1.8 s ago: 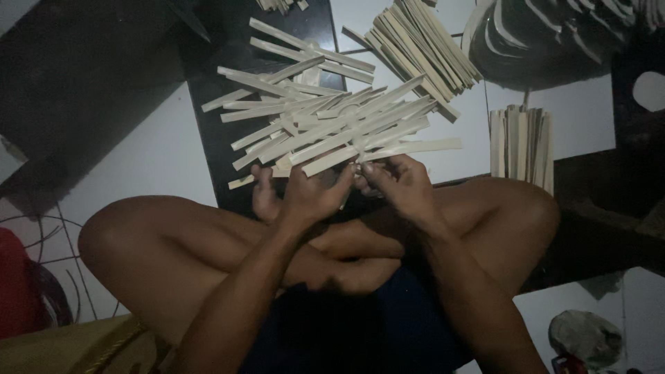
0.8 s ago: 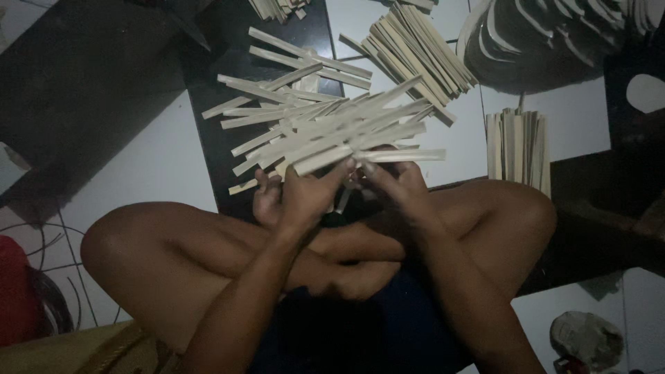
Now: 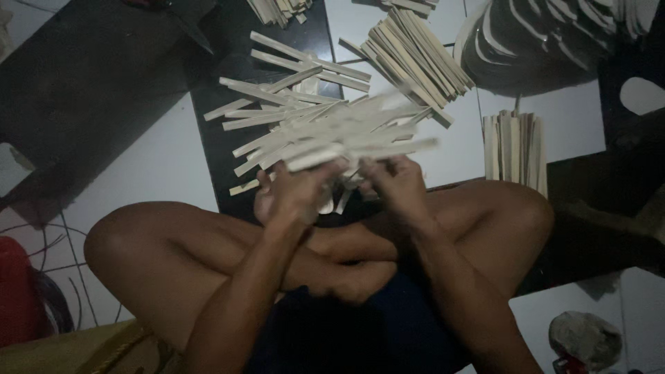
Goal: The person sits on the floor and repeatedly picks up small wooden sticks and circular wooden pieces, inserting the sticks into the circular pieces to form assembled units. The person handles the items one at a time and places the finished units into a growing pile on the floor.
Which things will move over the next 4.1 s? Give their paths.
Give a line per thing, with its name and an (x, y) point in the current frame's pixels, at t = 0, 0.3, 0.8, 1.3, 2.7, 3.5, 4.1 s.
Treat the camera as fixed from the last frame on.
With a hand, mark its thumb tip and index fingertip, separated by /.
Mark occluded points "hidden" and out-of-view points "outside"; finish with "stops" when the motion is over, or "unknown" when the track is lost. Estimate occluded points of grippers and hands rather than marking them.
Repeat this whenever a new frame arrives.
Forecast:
ribbed woven unit of many pale strips: (351, 133) (361, 138) (373, 139) (377, 138) (379, 151) (367, 168) (365, 179)
thin flat wooden strip: (374, 153) (384, 162) (381, 165) (374, 164) (376, 180) (365, 197) (362, 209)
left hand: (335, 154)/(329, 140) (354, 164)/(345, 147) (349, 164)/(342, 144) (337, 167)/(328, 149) (308, 142)/(333, 138) (298, 139)/(328, 147) (281, 149)/(319, 141)
right hand: (371, 162)/(369, 161) (368, 170)/(369, 159) (369, 159)/(367, 160) (375, 158)/(373, 154) (429, 138)/(417, 140) (441, 135)/(422, 145) (423, 132)/(393, 118)

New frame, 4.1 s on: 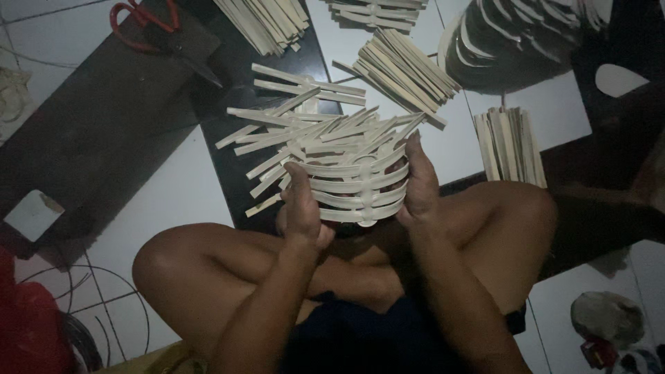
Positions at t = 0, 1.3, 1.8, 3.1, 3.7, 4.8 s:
ribbed woven unit of many pale strips: (364, 187) (358, 16) (358, 16) (358, 16) (358, 16) hidden
rounded wooden tab with crosswise strips: hidden (365, 143) (365, 143) (359, 183) (342, 176) (348, 184)
thin flat wooden strip: (366, 215) (357, 29) (357, 29) (357, 29) (357, 29) hidden
left hand: (287, 165)/(320, 154) (314, 149)/(322, 152) (326, 160)/(331, 158) (319, 178)/(319, 162) (341, 183)/(340, 178) (346, 189)/(350, 188)
right hand: (417, 135)/(387, 126) (382, 88)/(414, 42) (393, 103)/(412, 70) (381, 182)/(377, 164) (379, 188)/(383, 174) (367, 190)/(365, 185)

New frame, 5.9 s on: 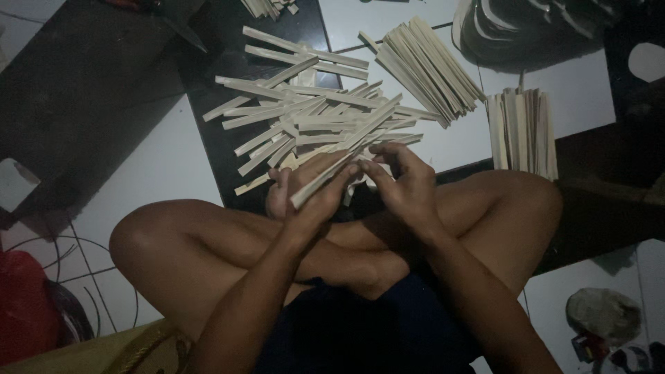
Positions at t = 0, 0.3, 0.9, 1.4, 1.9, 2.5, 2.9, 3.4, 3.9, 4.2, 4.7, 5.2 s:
rounded wooden tab with crosswise strips: (349, 156) (352, 170) (350, 162) (354, 163) (362, 166) (364, 173) (362, 164) (360, 161) (366, 168) (359, 165) stops
thin flat wooden strip: hidden hidden hidden hidden hidden hidden hidden hidden hidden (398, 194) (382, 171) hidden
left hand: (352, 168)/(353, 150) (350, 174)/(360, 154) (351, 167)/(352, 150) (351, 163)/(353, 151) (356, 170)/(356, 159) (360, 175)/(360, 172) (357, 165)/(358, 163) (356, 172)/(352, 159) (346, 171)/(354, 159) (327, 158)/(324, 155) (349, 169)/(347, 157) (349, 171)/(350, 163)
right hand: (369, 165)/(372, 154) (370, 166)/(367, 159) (364, 166)/(363, 154) (377, 163)/(367, 156) (371, 168)/(367, 161) (374, 172)/(366, 172) (372, 162)/(368, 155) (371, 168)/(370, 163) (373, 160)/(366, 164) (383, 158)/(377, 167) (375, 164)/(367, 173) (370, 169)/(368, 167)

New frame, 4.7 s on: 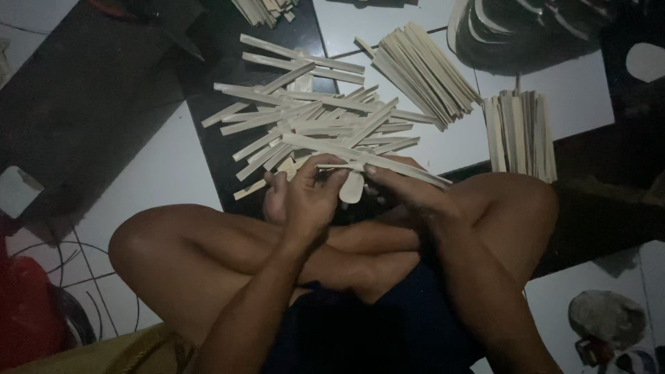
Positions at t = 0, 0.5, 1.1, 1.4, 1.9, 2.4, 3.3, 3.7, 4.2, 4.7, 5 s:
left hand: (346, 172)/(344, 161) (347, 174)/(347, 167) (337, 162)/(341, 175) (338, 165)/(343, 168) (337, 166)/(336, 166) (338, 159)/(339, 171) (329, 159)/(329, 146) (346, 173)/(347, 172) (342, 172)/(339, 160) (332, 172)/(335, 162) (336, 174)/(334, 169)
right hand: (371, 168)/(365, 176) (368, 172)/(366, 170) (357, 179)/(362, 179) (358, 178)/(357, 178) (366, 160)/(365, 158) (354, 167)/(354, 168) (356, 175)/(361, 165) (362, 172)/(361, 161) (361, 169)/(362, 160) (364, 173)/(367, 170) (369, 167)/(382, 153)

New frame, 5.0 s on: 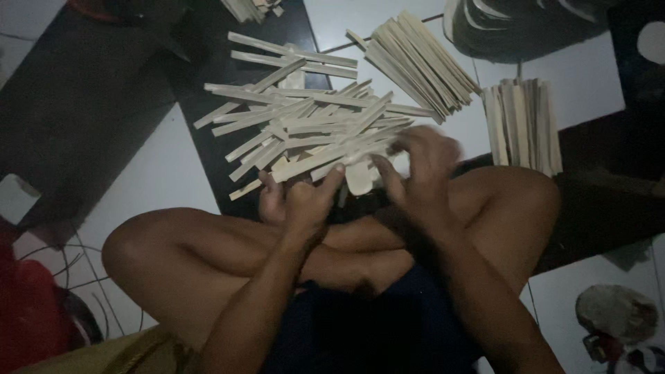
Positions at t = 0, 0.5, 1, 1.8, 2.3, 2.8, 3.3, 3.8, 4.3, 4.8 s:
thin flat wooden strip: (379, 161) (390, 163) (384, 166) (380, 159) (370, 160) (364, 159) (359, 157) (351, 157) (344, 160) (350, 153)
left hand: (339, 169)/(337, 164) (352, 174)/(352, 175) (343, 173)/(342, 172) (351, 168)/(350, 163) (336, 165)/(345, 164) (347, 164)/(347, 154) (351, 161)/(347, 147) (345, 156)/(346, 145) (337, 155)/(335, 152) (344, 151)/(345, 140)
right hand: (372, 162)/(385, 147) (356, 171)/(351, 161) (367, 164)/(365, 165) (360, 159)/(356, 155) (365, 156)/(359, 154) (369, 155)/(366, 157) (379, 148)/(371, 159) (370, 154)/(365, 160) (374, 156)/(366, 161) (382, 155)/(369, 146)

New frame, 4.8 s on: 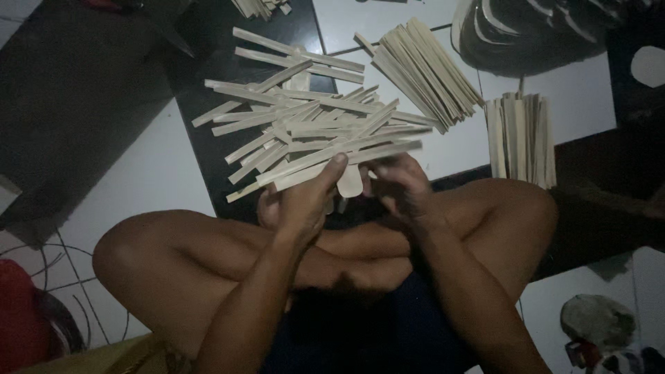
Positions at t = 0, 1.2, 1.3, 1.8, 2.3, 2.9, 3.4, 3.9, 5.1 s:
rounded wooden tab with crosswise strips: (344, 159) (73, 31) (83, 48) (158, 137) (175, 143) stops
thin flat wooden strip: (348, 160) (81, 37) (88, 50) (163, 142) (179, 143) stops
rounded wooden tab with crosswise strips: hidden (325, 156) (325, 156) (325, 156) (354, 161) (299, 157) (276, 138) (309, 145) (337, 173)
left hand: (342, 159)/(343, 148) (9, 83)/(53, 62) (16, 92)/(54, 72) (185, 118)/(174, 110) (356, 175)/(346, 153) (305, 166)/(293, 155) (290, 146)/(296, 137) (323, 161)/(322, 150) (340, 179)/(343, 177)
right hand: (381, 164)/(367, 154) (384, 146)/(373, 143) (378, 150)/(369, 146) (372, 148)/(374, 140) (410, 111)/(416, 96) (434, 99)/(433, 98) (413, 186)/(419, 167) (392, 176)/(379, 156) (357, 178)/(360, 172)

